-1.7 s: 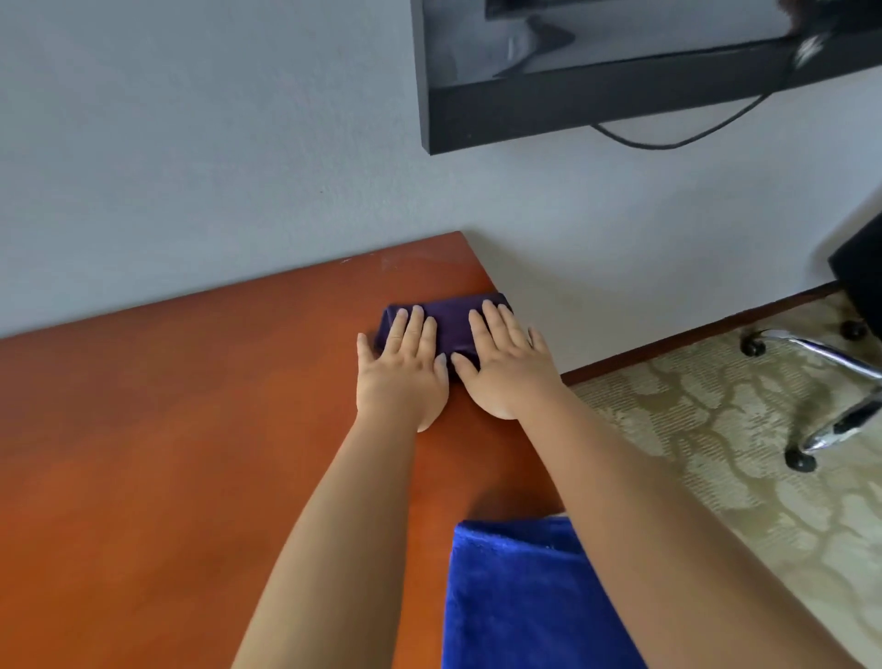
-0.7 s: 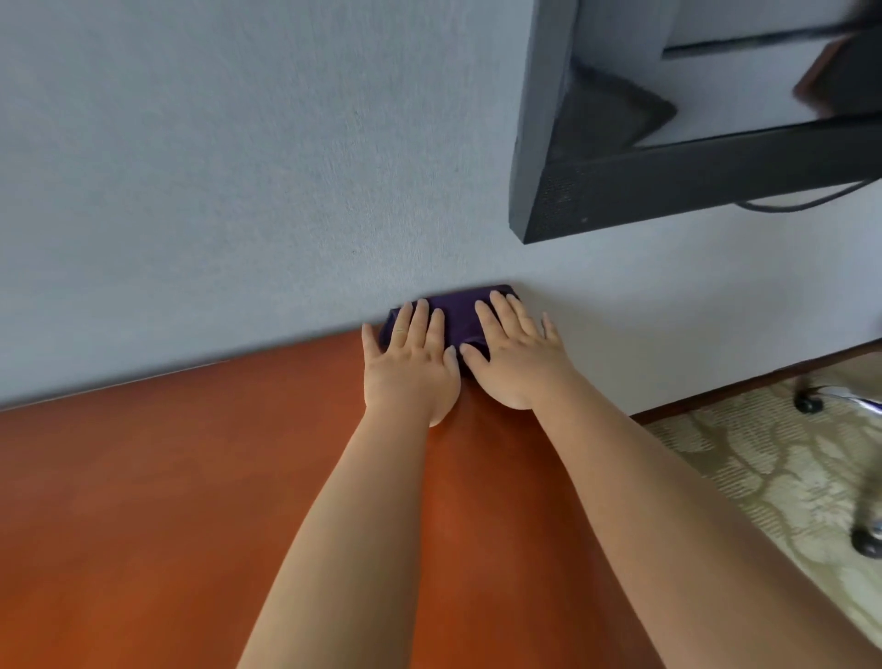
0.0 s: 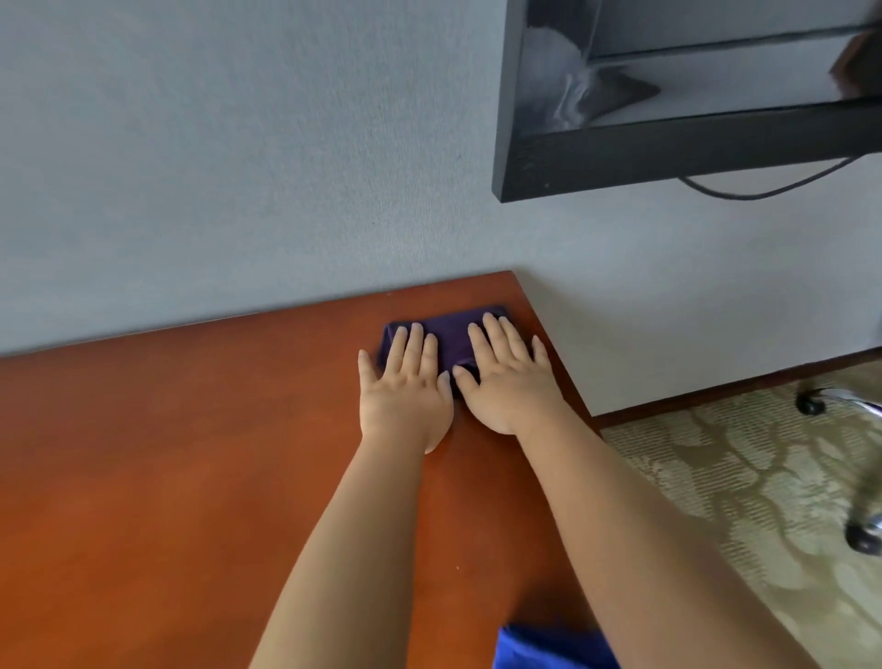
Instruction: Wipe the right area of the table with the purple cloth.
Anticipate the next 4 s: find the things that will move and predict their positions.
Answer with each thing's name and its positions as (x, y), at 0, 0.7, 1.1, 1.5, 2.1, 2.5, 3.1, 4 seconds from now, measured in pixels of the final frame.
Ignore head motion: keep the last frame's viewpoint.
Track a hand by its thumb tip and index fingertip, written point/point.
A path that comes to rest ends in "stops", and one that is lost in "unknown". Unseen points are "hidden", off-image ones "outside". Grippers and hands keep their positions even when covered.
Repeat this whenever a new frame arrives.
folded purple cloth: (446, 352) (413, 321) (412, 292) (418, 317) (444, 347) (468, 286) (484, 333) (467, 456)
left hand: (443, 367)/(426, 326) (408, 331)/(396, 296) (406, 297)/(396, 267) (414, 331)/(399, 297) (442, 360)/(426, 321) (465, 299)/(454, 267) (481, 347)/(471, 309) (463, 478)/(456, 415)
right hand: (458, 360)/(474, 316) (425, 330)/(439, 288) (421, 294)/(436, 261) (431, 327)/(444, 288) (457, 357)/(471, 311) (480, 297)/(495, 261) (498, 345)/(521, 303) (479, 476)/(509, 414)

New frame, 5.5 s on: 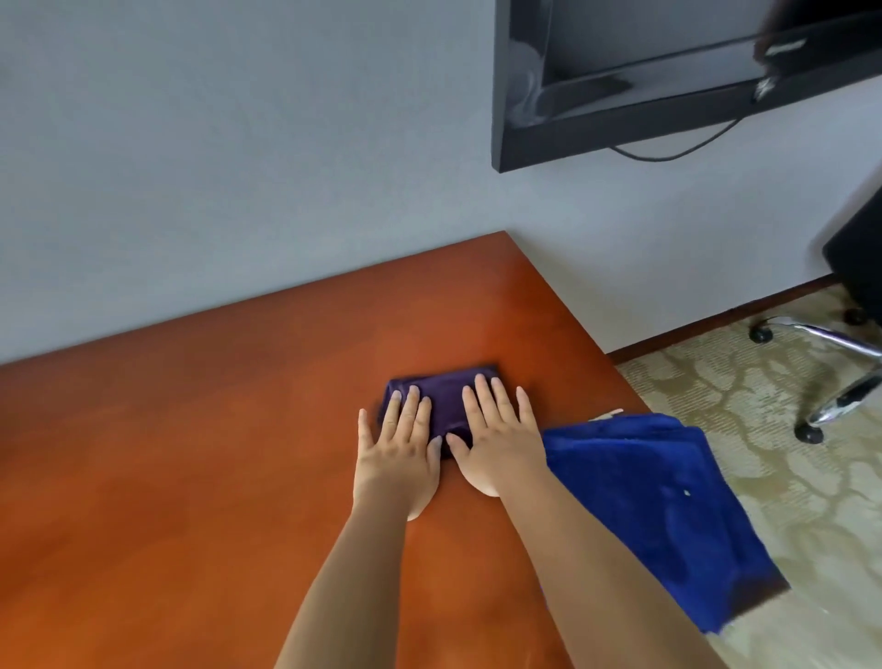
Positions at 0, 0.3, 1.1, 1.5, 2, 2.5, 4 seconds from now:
folded purple cloth: (442, 410) (409, 492) (365, 335) (369, 287) (362, 322) (361, 409) (319, 346)
left hand: (437, 431)/(422, 388) (398, 519)/(384, 467) (351, 334)/(347, 303) (353, 285)/(350, 262) (350, 323)/(343, 297) (347, 402)/(339, 376) (302, 340)/(289, 317)
right hand: (450, 426)/(468, 378) (422, 505)/(434, 445) (363, 318)/(379, 288) (371, 277)/(383, 252) (367, 309)/(381, 280) (360, 394)/(374, 353) (318, 334)/(329, 302)

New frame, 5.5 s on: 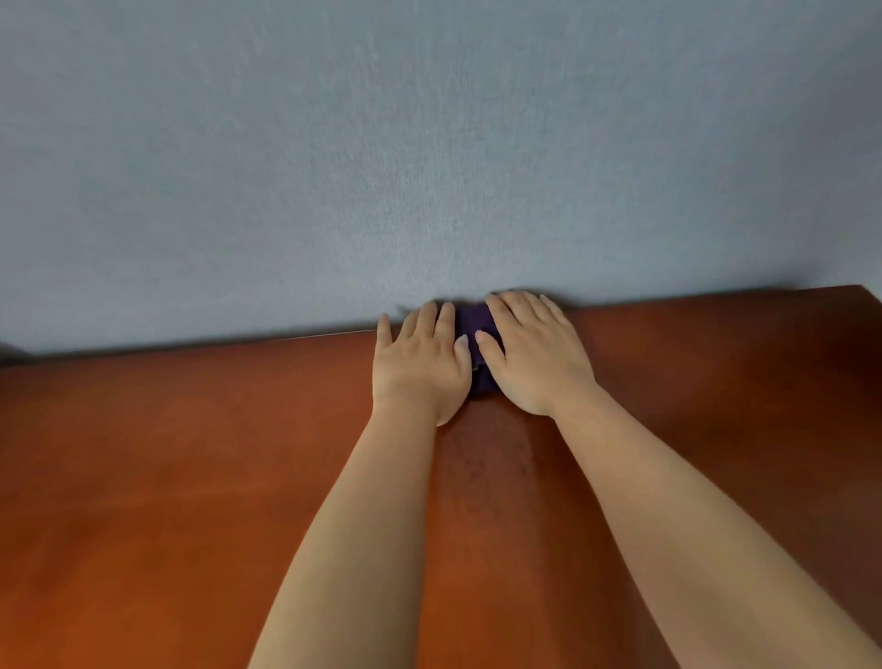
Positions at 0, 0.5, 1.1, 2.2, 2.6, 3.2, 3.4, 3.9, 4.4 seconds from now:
folded purple cloth: (475, 346) (478, 375) (547, 654) outside outside outside outside outside outside
left hand: (460, 331)/(444, 295) (464, 365)/(444, 321) (532, 663)/(487, 566) outside outside outside outside outside outside
right hand: (481, 328)/(492, 287) (490, 359)/(496, 312) (569, 646)/(558, 543) outside outside outside outside unknown

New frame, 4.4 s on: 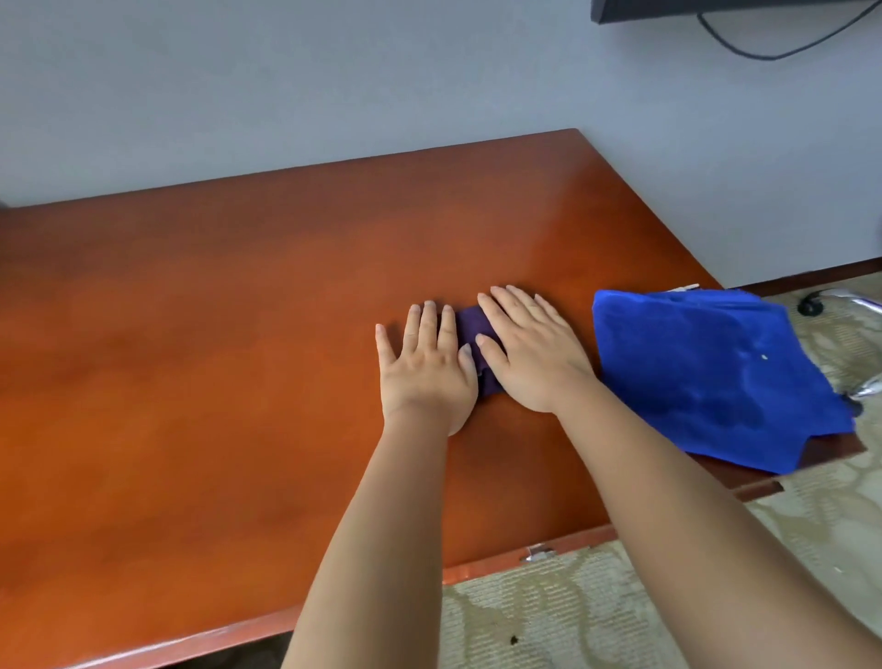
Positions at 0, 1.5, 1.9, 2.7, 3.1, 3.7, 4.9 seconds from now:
folded purple cloth: (477, 349) (505, 412) (500, 325) (464, 420) (391, 498) (372, 377) (225, 459)
left hand: (463, 338)/(444, 299) (492, 401)/(475, 349) (488, 314)/(473, 277) (445, 410)/(432, 360) (369, 484)/(360, 419) (353, 366)/(343, 322) (200, 445)/(195, 389)
right hand: (481, 329)/(483, 284) (515, 392)/(524, 337) (508, 308)/(517, 266) (473, 404)/(490, 350) (395, 498)/(420, 405) (373, 358)/(386, 311) (206, 452)/(246, 376)

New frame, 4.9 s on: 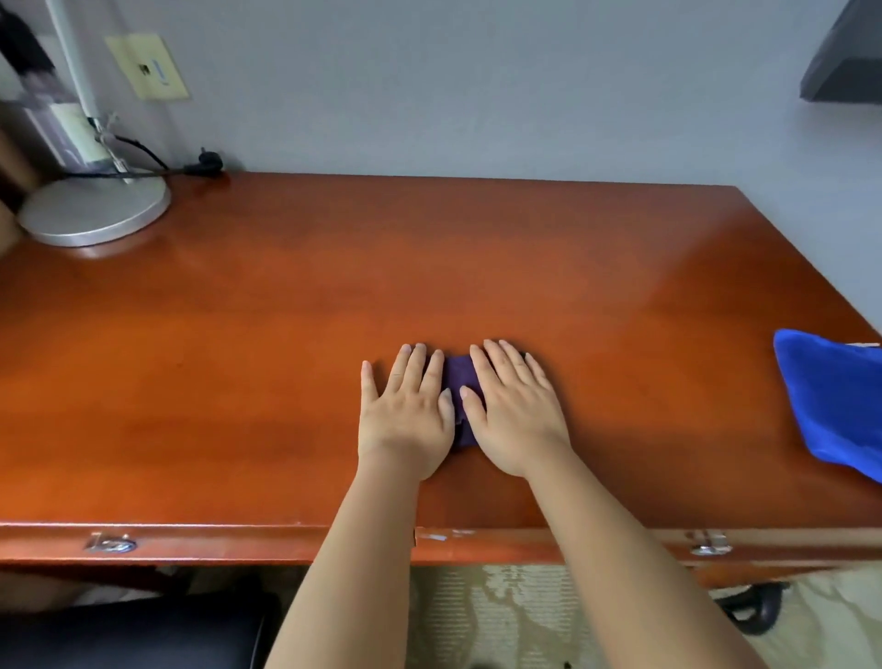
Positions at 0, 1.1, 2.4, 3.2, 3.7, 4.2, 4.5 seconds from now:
folded purple cloth: (458, 399) (416, 328) (371, 260) (370, 201) (368, 220) (331, 326) (290, 423)
left hand: (443, 383)/(434, 339) (402, 315)/(396, 285) (358, 247)/(353, 223) (357, 189)/(353, 172) (354, 207)/(348, 190) (317, 316)/(311, 286) (275, 409)/(271, 366)
right hand: (470, 385)/(472, 337) (424, 313)/(439, 279) (371, 240)/(383, 218) (372, 188)/(379, 167) (373, 205)/(382, 186) (331, 305)/(353, 277) (281, 403)/(320, 356)

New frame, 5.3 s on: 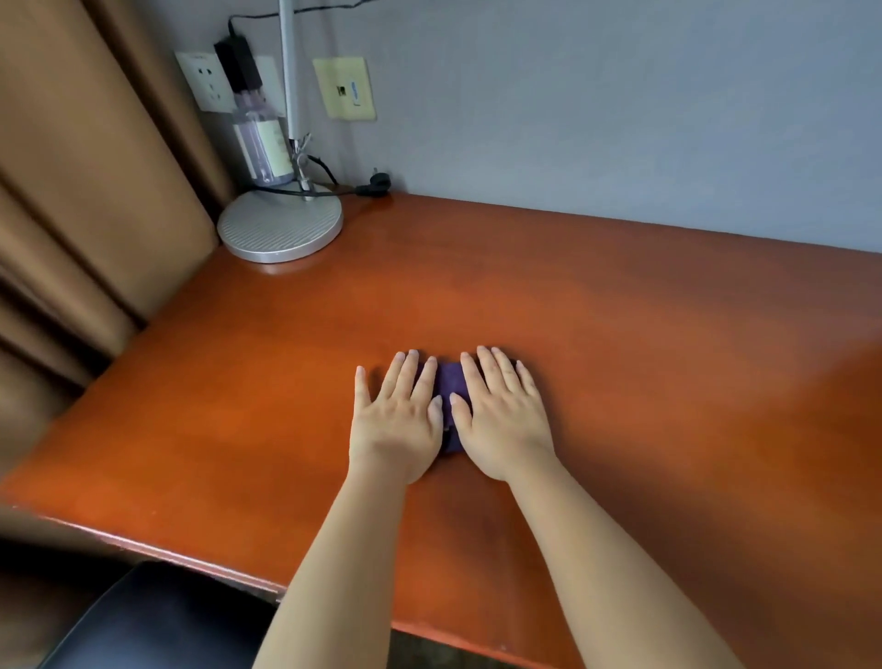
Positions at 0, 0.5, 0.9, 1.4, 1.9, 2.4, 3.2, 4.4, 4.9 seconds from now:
folded purple cloth: (448, 404) (398, 361) (382, 459) (378, 415) (368, 302) (367, 339) (360, 499) (436, 283) (432, 358)
left hand: (435, 389)/(429, 347) (384, 352)/(374, 318) (369, 444)/(358, 396) (365, 398)/(359, 355) (355, 290)/(348, 265) (352, 329)/(341, 300) (336, 496)/(345, 421) (422, 272)/(415, 248) (419, 342)/(414, 308)
right hand: (459, 394)/(464, 345) (406, 344)/(417, 306) (389, 451)/(408, 389) (379, 401)/(397, 356) (370, 286)/(376, 257) (371, 322)/(379, 288) (362, 484)/(381, 420) (439, 268)/(448, 240) (436, 338)/(453, 304)

